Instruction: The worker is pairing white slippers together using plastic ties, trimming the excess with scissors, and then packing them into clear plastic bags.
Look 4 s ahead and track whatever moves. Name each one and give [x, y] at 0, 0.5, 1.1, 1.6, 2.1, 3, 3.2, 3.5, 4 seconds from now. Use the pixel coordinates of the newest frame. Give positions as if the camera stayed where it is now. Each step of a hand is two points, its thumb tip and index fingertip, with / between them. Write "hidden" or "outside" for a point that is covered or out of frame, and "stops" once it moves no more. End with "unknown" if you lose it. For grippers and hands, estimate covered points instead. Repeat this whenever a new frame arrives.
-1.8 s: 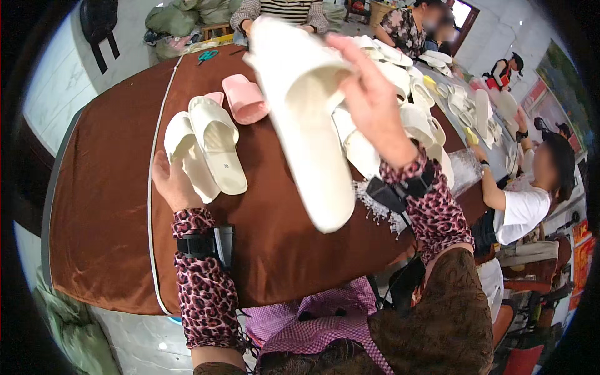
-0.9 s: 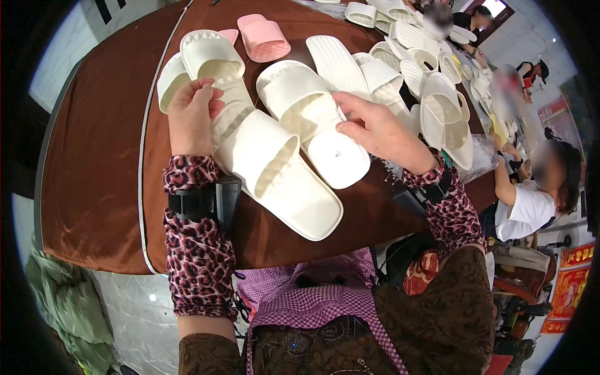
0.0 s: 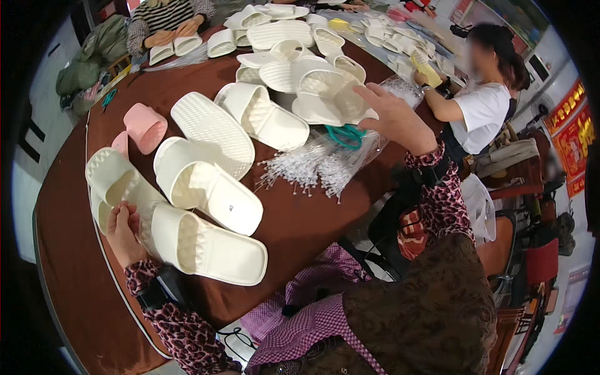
tied pair of white slippers: [237, 127] [237, 127] [237, 127] [237, 127] [237, 127] [268, 54] [298, 16] [290, 41] [290, 41]
tied pair of white slippers: [328, 94] [320, 89] [300, 69] [308, 43] [308, 58] [324, 70] stops
right hand: [364, 123]/[358, 88] [351, 116]/[335, 84] [324, 84]/[318, 78] [327, 57]/[318, 49] [324, 72]/[315, 65] [301, 18]/[303, 21] [329, 8]/[324, 9] [319, 36]/[319, 32] [284, 103]/[279, 98]

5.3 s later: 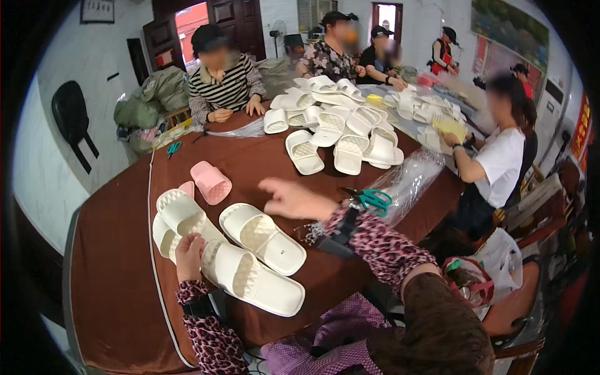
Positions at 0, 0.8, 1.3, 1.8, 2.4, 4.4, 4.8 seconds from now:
white slipper: [251, 278] [255, 279] [238, 262] [250, 263] stops
white slipper with size 40 sticker: [262, 238] [263, 239] [271, 229] [273, 231] [271, 232] hidden [278, 211]
stacked pair of white slippers, size 38: [181, 222] [181, 222] [181, 222] [183, 233] [197, 209] [209, 199] [209, 199]
left hand: [198, 237]/[201, 236] [247, 296]/[222, 270] [222, 256]/[215, 236] [172, 237]/[161, 229] [199, 216]/[188, 202] [110, 233]/[128, 192] [100, 235]/[101, 204]
right hand: [270, 208]/[262, 187] [266, 227]/[267, 215] [283, 205]/[281, 196] [285, 203]/[278, 197] [280, 214]/[274, 200] [281, 213]/[273, 190] [279, 211]/[273, 194]

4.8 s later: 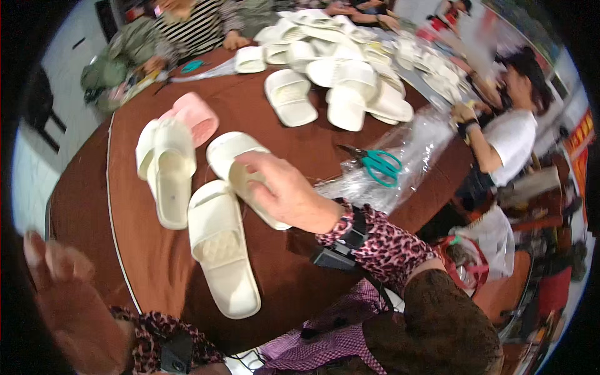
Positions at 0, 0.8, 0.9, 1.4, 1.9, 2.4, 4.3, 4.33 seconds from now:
thin clear plastic tie: hidden [302, 178] [292, 175] [288, 163] [252, 170] [223, 222] [66, 202] [72, 198]
right hand: [251, 186]/[242, 162] [318, 174]/[320, 168] [304, 172]/[310, 165] [298, 167]/[304, 163] [266, 166]/[269, 162] [225, 220]/[222, 208] [273, 213]/[246, 178] [263, 208]/[234, 168]

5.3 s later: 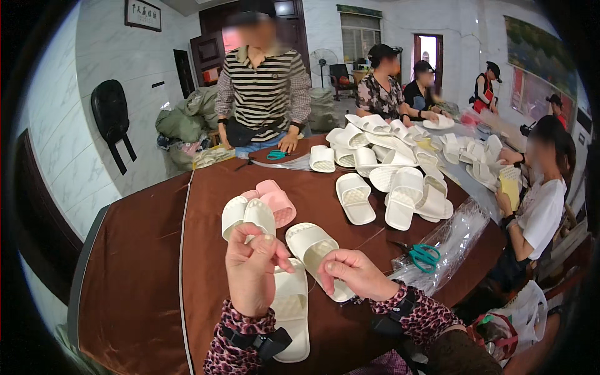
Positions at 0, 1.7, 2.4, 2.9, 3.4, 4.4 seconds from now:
white slipper: [291, 307] [291, 307] [295, 293] [292, 300] [288, 295] [291, 301]
thin clear plastic tie: [277, 253] [326, 259] [329, 305] [345, 329] [305, 306] [305, 294]
left hand: [269, 238]/[262, 228] [321, 264]/[320, 257] [327, 317]/[326, 311] [344, 336]/[343, 330] [306, 315]/[303, 312] [300, 305]/[299, 302]
right hand: [326, 266]/[320, 275] [331, 254]/[325, 256] [315, 280]/[306, 277] [312, 280]/[303, 267] [328, 267]/[324, 257] [338, 258]/[337, 249]

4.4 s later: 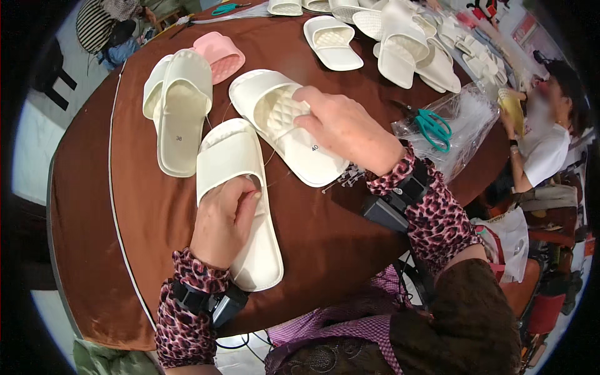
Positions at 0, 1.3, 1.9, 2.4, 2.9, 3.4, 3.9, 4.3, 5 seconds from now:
white slipper: [239, 192] [239, 195] [238, 195] [238, 193] [236, 201] [236, 201] [249, 215] stops
white slipper with size 40 sticker: [286, 125] [315, 208] stops
thin clear plastic tie: [258, 178] [251, 160] [249, 168] [249, 170] [224, 142] [232, 94] [246, 93] [238, 100] [280, 102]
left hand: [253, 197]/[250, 193] [253, 189]/[248, 180] [252, 192]/[248, 191] [251, 190]/[248, 186] [241, 189]/[237, 188] [231, 185]/[233, 170] [221, 148]/[226, 132] [241, 113]/[245, 117] [273, 119]/[275, 119]
right hand: [307, 117]/[305, 103] [334, 115]/[336, 118] [292, 82]/[307, 92] [299, 100]/[321, 105] [228, 128]/[227, 122] [251, 94]/[253, 95] [267, 105]/[274, 101] [255, 126]/[260, 109] [288, 101]/[286, 96]

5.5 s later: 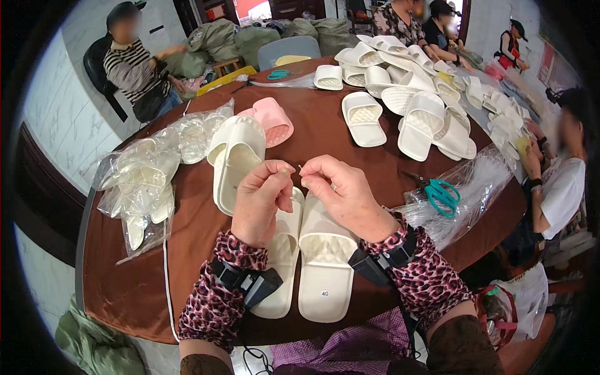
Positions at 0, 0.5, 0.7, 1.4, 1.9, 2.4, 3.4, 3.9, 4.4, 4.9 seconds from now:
white slipper: [279, 255] [279, 255] [279, 255] [279, 255] [279, 255] [279, 255] [279, 255] [274, 258] [276, 144] [429, 68]
white slipper with size 40 sticker: [327, 258] [327, 258] [327, 258] [327, 258] [327, 258] [327, 258] [327, 258] [323, 271] [334, 194] [458, 124]
thin clear plastic tie: [298, 171] [296, 176] [298, 175] [298, 180] [301, 184] [304, 182] [311, 191] hidden hidden hidden
left hand: [284, 171]/[291, 170] [290, 175]/[295, 173] [290, 175]/[295, 173] [285, 176]/[292, 180] [294, 183]/[299, 187] [296, 184]/[301, 182] [214, 199]/[217, 194] [223, 205]/[225, 199] [214, 206]/[217, 202] [216, 205]/[219, 201]
right hand: [309, 179]/[308, 173] [306, 183]/[311, 181] [308, 181]/[311, 181] [304, 181]/[309, 179] [308, 183]/[314, 182] [312, 183]/[315, 183] [322, 183]/[322, 177] [305, 219]/[309, 210] [344, 127]/[348, 118] [441, 88]/[447, 86]

